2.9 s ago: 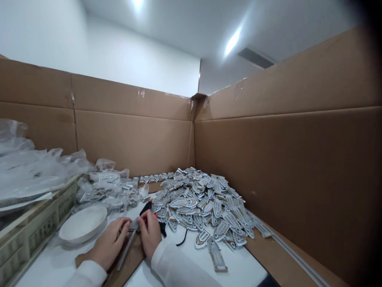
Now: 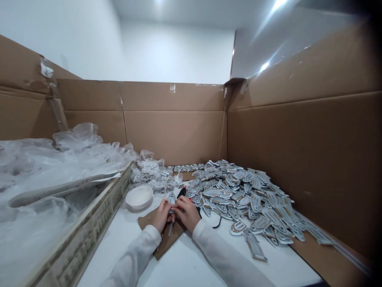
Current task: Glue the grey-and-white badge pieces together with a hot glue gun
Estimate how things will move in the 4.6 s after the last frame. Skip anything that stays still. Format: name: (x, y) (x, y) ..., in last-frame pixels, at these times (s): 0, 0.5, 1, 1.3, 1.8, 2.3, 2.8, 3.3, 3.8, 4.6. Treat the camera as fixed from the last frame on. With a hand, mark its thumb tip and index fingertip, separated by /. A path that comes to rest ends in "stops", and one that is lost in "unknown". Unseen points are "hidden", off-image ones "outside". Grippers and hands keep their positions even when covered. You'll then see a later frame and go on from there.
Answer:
black hot glue gun: (181, 194) (182, 200) (180, 200) (192, 188) (184, 202) (183, 201) (184, 201) (184, 201) (199, 195) (186, 200)
grey-and-white badge piece: (171, 204) (170, 203) (161, 200) (164, 202) (165, 205) (166, 205) (166, 205) (166, 204) (167, 201) (168, 204)
left hand: (174, 201)/(171, 200) (171, 200)/(169, 201) (166, 198)/(161, 198) (167, 200)/(163, 199) (170, 201)/(166, 199) (172, 202)/(167, 200) (172, 201)/(166, 199) (171, 202)/(167, 199) (171, 201)/(165, 203) (168, 199)/(165, 202)
right hand: (173, 206)/(173, 212) (185, 206)/(182, 197) (184, 208)/(184, 199) (188, 191)/(188, 192) (180, 198)/(179, 210) (180, 198)/(181, 210) (180, 198)/(182, 212) (180, 198)/(183, 213) (195, 189)/(192, 200) (187, 195)/(183, 209)

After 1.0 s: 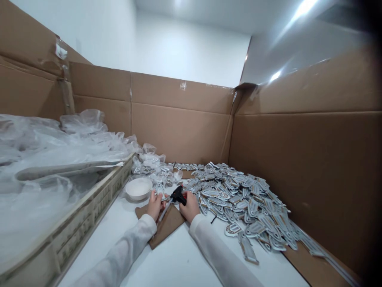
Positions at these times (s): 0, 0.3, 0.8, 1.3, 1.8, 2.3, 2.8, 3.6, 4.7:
black hot glue gun: (178, 195) (191, 185) (182, 197) (182, 197) (182, 197) (182, 197) (197, 192) (184, 196) (184, 198)
grey-and-white badge piece: (160, 192) (163, 195) (164, 198) (164, 198) (164, 198) (164, 197) (166, 194) (166, 197) (166, 200)
right hand: (182, 203)/(182, 195) (188, 187)/(187, 188) (180, 193)/(177, 204) (179, 193)/(179, 204) (180, 193)/(180, 206) (180, 193)/(181, 208) (195, 186)/(191, 197) (187, 191)/(181, 203) (180, 194)/(181, 208)

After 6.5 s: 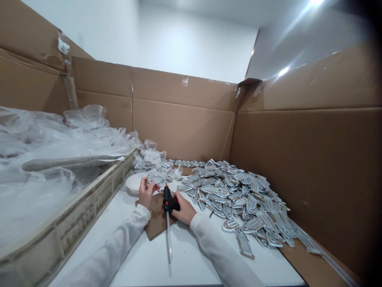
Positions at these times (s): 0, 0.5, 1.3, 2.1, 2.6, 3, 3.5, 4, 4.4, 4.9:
black hot glue gun: (169, 202) (166, 208) stops
grey-and-white badge piece: (153, 181) (157, 188) (218, 179) hidden hidden hidden hidden hidden hidden hidden
grey-and-white badge piece: (173, 194) (173, 194) (173, 194) (173, 194) (171, 192) (176, 187) (174, 187) (172, 188) (171, 185) (171, 184)
left hand: (156, 182)/(152, 180) (162, 184)/(158, 182) (166, 186)/(168, 187) (147, 178)/(151, 176) (143, 184)/(142, 183) (144, 179)/(143, 180) (153, 178)/(155, 181) (166, 189)/(167, 187) (166, 188)/(165, 179) (165, 187)/(162, 189)
right hand: (170, 210)/(173, 202) (175, 204)/(168, 198) (226, 179)/(222, 185) (189, 185)/(187, 183) (173, 198)/(177, 195) (177, 189)/(182, 187) (176, 188)/(177, 185) (175, 188)/(174, 185) (175, 188)/(174, 185) (175, 187)/(173, 180)

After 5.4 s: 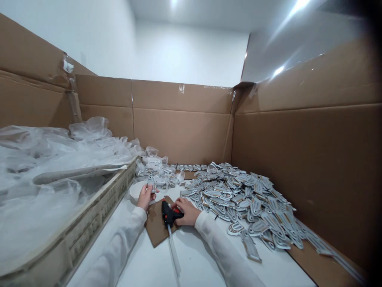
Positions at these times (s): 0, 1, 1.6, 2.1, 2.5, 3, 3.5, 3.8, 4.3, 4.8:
black hot glue gun: (170, 213) (184, 194) (182, 196) (182, 195) (182, 195) (196, 189) (194, 187) (185, 192) (183, 195) (183, 195)
grey-and-white badge piece: (151, 187) (164, 194) (165, 194) (165, 193) (165, 193) (165, 192) (167, 198) (166, 199) stops
left hand: (154, 183)/(152, 188) (168, 194)/(165, 192) (169, 194)/(166, 193) (169, 194)/(166, 193) (169, 195)/(167, 192) (168, 193)/(165, 195) stops
right hand: (176, 225)/(171, 210) (181, 190)/(181, 204) (179, 192)/(182, 207) (179, 193)/(183, 208) (180, 192)/(184, 208) (189, 186)/(189, 199) (193, 184)/(188, 194) (184, 190)/(183, 205) (181, 193)/(182, 205) (180, 193)/(183, 206)

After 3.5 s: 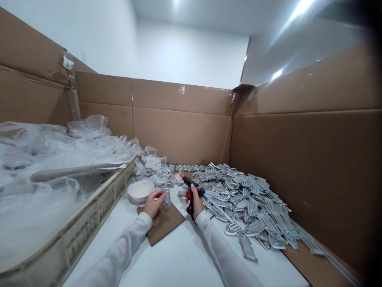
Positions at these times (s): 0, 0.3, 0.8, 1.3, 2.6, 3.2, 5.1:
black hot glue gun: (193, 187) (184, 192) (182, 195) (182, 195) (190, 190) (186, 190) hidden
left hand: (168, 193)/(165, 196) (167, 193)/(165, 196) (166, 193)/(165, 196) (167, 193)/(165, 196) (165, 192)/(160, 191) (170, 195)/(165, 192) (224, 221)/(227, 231)
right hand: (192, 184)/(186, 195) (183, 190)/(181, 205) (179, 193)/(180, 205) (179, 193)/(181, 206) (181, 192)/(180, 192) (177, 194)/(177, 196) unknown

